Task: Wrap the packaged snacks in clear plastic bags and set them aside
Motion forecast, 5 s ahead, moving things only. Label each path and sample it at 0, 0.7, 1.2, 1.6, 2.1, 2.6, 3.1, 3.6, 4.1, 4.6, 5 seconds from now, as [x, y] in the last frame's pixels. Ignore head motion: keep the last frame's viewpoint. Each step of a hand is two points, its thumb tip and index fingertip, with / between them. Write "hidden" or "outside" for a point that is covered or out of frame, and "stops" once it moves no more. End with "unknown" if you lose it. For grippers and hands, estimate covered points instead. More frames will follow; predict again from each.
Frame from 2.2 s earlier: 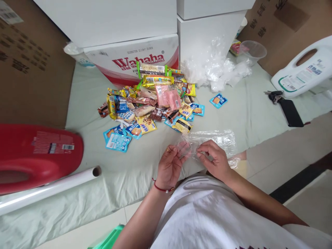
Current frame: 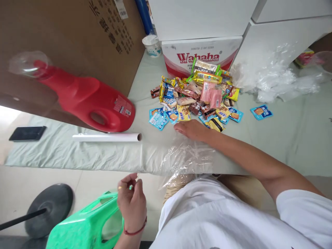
clear plastic bag: [186, 158] [187, 143] [197, 148] [197, 148] [200, 150] [197, 150] [195, 150] [195, 150] [190, 147] stops
pink snack packet: [212, 95] [212, 95] [212, 95] [212, 95] [212, 95] [210, 93] [207, 91] [206, 136] [194, 148] [189, 149] [200, 145]
left hand: [140, 178]/[135, 177] [196, 154]/[199, 147] [194, 161]/[198, 152] [183, 146]/[183, 135] [180, 145]/[180, 134] [180, 144]/[182, 133] [180, 143]/[183, 133] [181, 143]/[183, 132] [179, 140]/[181, 131] stops
right hand: [178, 130]/[177, 130] [194, 154]/[201, 145] [213, 129]/[213, 131] [208, 129]/[203, 123] [224, 156]/[221, 142] [209, 104]/[220, 98] [200, 97]/[214, 93] [210, 139]/[207, 131] [201, 153]/[198, 142] [194, 150]/[191, 147] [209, 152]/[203, 142]

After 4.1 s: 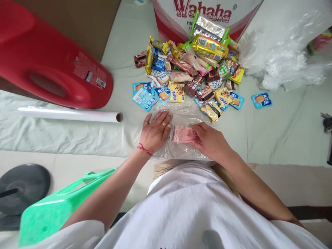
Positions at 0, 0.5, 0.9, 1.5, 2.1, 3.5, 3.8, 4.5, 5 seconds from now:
clear plastic bag: [182, 133] [183, 133] [180, 134] [182, 135] [184, 135] [183, 143] [181, 144] [189, 144] [184, 140]
pink snack packet: [186, 135] [180, 136] [194, 132] [186, 136] stops
left hand: [170, 125]/[173, 114] [168, 126]/[172, 115] [169, 126]/[173, 115] [165, 125]/[170, 115] [164, 111]/[150, 93] [148, 145]/[152, 150] [137, 160]/[147, 163] [183, 152]/[199, 147] [178, 149]/[195, 150]
right hand: [193, 140]/[191, 128] [186, 136]/[182, 133] [202, 140]/[196, 129] [213, 150]/[208, 150] [206, 106]/[205, 95] [218, 149]/[211, 148] [223, 154]/[214, 155] [216, 166]/[207, 168] [215, 136]/[212, 137]

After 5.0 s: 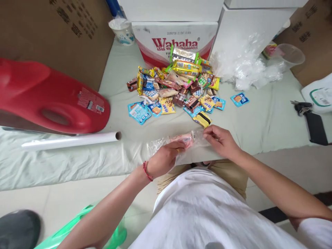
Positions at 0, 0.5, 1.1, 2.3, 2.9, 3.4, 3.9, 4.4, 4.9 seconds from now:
clear plastic bag: [179, 144] [174, 147] [181, 142] [165, 142] [172, 145] [176, 139] [176, 139] [175, 138] [185, 133]
pink snack packet: [183, 142] [181, 141] [181, 139] hidden [177, 141] [177, 137] [176, 139] [175, 138] [185, 132]
left hand: [176, 153]/[191, 151] [158, 176]/[166, 174] [171, 146]/[177, 140] [170, 149]/[182, 148] [158, 148]/[156, 153] [185, 142]/[187, 138] [186, 149]/[190, 138] [180, 153]/[182, 138] [183, 134]/[186, 130]
right hand: [204, 135]/[203, 137] [199, 128]/[198, 129] [218, 125]/[215, 134] [174, 141]/[170, 141] [176, 160]/[170, 144] [182, 163]/[172, 153] [190, 147]/[179, 140] [186, 148]/[176, 133] [211, 138]/[205, 132]

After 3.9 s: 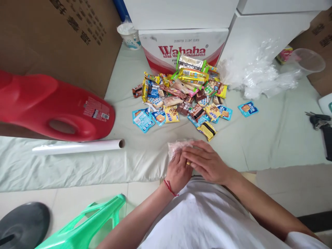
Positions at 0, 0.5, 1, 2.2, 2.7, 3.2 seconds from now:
clear plastic bag: [179, 147] [178, 146] [188, 141] [331, 53] [291, 67] [291, 67]
pink snack packet: [179, 147] [178, 146] [189, 141] [331, 53] [291, 67] [291, 67]
left hand: [189, 161]/[194, 150] [182, 165]/[185, 151] [187, 147]/[190, 142] unknown
right hand: [193, 162]/[182, 153] [189, 159]/[180, 144] [216, 153]/[210, 145] [330, 46]/[331, 43] unknown

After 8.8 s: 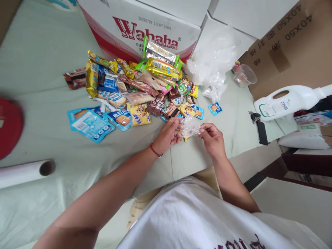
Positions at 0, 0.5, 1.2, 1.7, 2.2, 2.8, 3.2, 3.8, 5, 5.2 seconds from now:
clear plastic bag: [190, 128] [194, 131] [189, 135] [188, 134] [197, 136] [191, 135] [194, 135] [190, 130] [190, 126] [188, 130]
left hand: [180, 120]/[182, 123] [184, 126]/[180, 128] [180, 122]/[181, 131] [187, 129]/[180, 132] [189, 132]/[184, 132] [189, 130]/[185, 136] [190, 130]/[182, 133] [184, 131]/[179, 129] [189, 136]/[182, 135] [180, 126]/[173, 126]
right hand: [200, 130]/[200, 128] [216, 126]/[212, 128] [203, 134]/[197, 133] [205, 139]/[198, 140] [222, 139]/[220, 139] [192, 131]/[193, 133] [203, 134]/[204, 136] [198, 137]/[201, 133] [190, 132]/[191, 130] [201, 131]/[200, 133]

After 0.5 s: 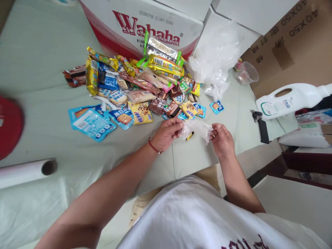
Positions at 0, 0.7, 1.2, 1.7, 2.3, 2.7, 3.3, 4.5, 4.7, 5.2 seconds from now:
clear plastic bag: [197, 129] [192, 133] [191, 133] [200, 135] [194, 134] [196, 134] [193, 129] [193, 124] [191, 129] [186, 131]
left hand: [187, 125]/[182, 127] [183, 120]/[184, 129] [190, 127]/[183, 130] [192, 131]/[186, 131] [192, 129]/[187, 134] [193, 129]/[185, 132] [187, 129]/[182, 128] [192, 135]/[185, 134] [183, 124]/[176, 125] [176, 119]/[174, 122]
right hand: [219, 125]/[214, 126] [206, 132]/[200, 132] [208, 138]/[201, 139] [225, 137]/[223, 138] [195, 130]/[196, 131] [206, 133]/[207, 134] [201, 136]/[204, 131] [193, 130]/[194, 129] [203, 130]/[203, 132] [205, 145]/[205, 145]

